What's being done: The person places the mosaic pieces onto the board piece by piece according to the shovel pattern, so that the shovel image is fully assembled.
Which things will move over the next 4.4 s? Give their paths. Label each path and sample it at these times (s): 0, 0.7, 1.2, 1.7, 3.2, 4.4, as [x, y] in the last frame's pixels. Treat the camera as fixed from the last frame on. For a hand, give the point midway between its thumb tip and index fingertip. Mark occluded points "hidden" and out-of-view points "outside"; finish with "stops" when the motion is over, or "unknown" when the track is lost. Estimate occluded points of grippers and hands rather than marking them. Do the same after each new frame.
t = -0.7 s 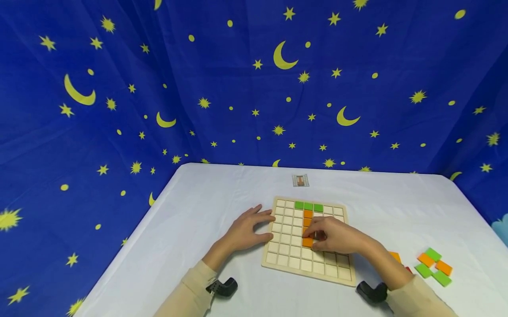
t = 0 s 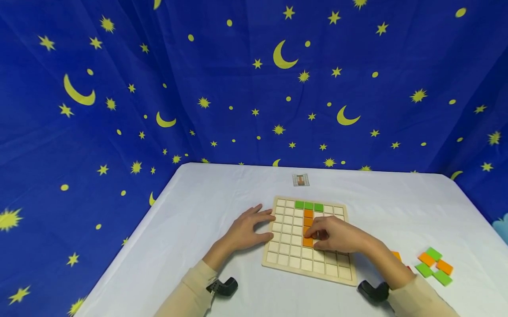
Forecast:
right hand: [307, 243] [314, 242] [324, 241] [333, 242] [371, 243] [385, 250]

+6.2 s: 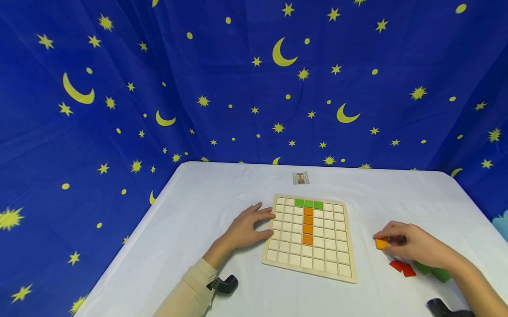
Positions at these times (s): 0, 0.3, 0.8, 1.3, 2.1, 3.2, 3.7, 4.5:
orange square tile: [382, 244] [378, 243] [372, 241] [364, 241] [351, 240] [336, 239] [325, 239] [319, 240]
right hand: [374, 245] [370, 244] [366, 243] [358, 241] [345, 241] [330, 240] [321, 240] [314, 241]

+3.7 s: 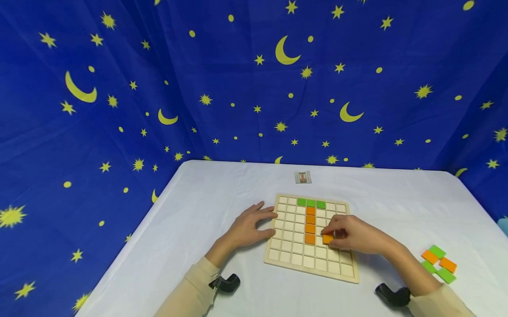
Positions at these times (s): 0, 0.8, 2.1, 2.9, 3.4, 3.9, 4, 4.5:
right hand: [323, 240] [316, 241] [335, 237] [358, 238] [375, 237] [395, 235] [399, 237] [420, 247]

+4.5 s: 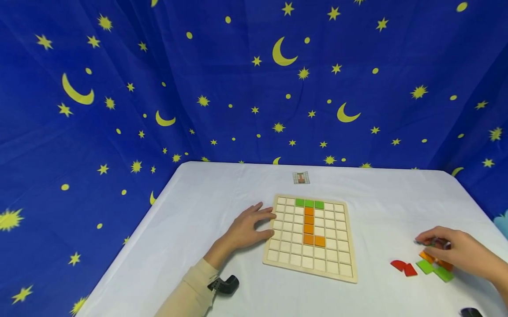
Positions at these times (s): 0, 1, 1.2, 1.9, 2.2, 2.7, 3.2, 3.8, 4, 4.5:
orange square tile: [427, 257] [418, 252] [418, 252] [403, 247] [394, 243] [378, 238] [362, 237] [347, 236] [343, 237] [330, 235]
right hand: [418, 246] [413, 250] [412, 252] [399, 250] [390, 246] [375, 241] [358, 238] [344, 238] [340, 238] [327, 236]

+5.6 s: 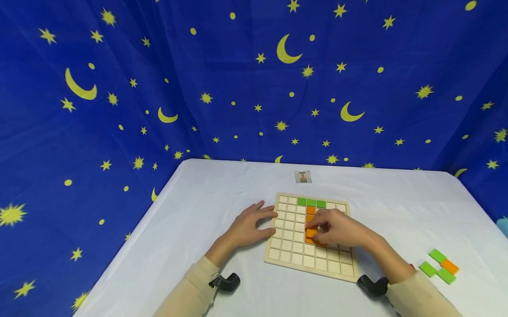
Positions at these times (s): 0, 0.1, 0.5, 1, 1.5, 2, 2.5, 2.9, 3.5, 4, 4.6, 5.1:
orange square tile: [311, 233] [309, 233] [304, 233] [299, 235] stops
right hand: [308, 233] [307, 234] [300, 234] [295, 238] [296, 239] [300, 234] [312, 235] [321, 237] [341, 237] [363, 237] [381, 243] [393, 248]

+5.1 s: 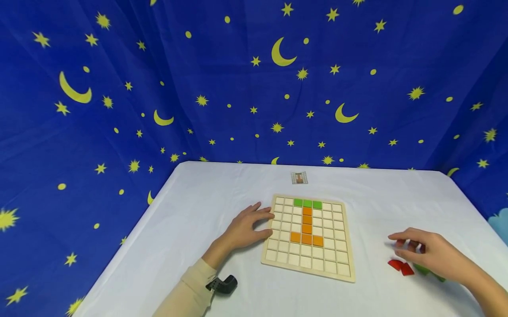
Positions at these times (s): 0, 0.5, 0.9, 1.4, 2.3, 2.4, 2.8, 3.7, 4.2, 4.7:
orange square tile: hidden hidden hidden [445, 265] [449, 262] [449, 262] [443, 257] [412, 246] [393, 241] [375, 239]
right hand: [389, 247] [412, 254] [430, 254] [440, 263] [444, 260] [446, 261] [440, 259] [407, 249] [388, 241] [371, 240]

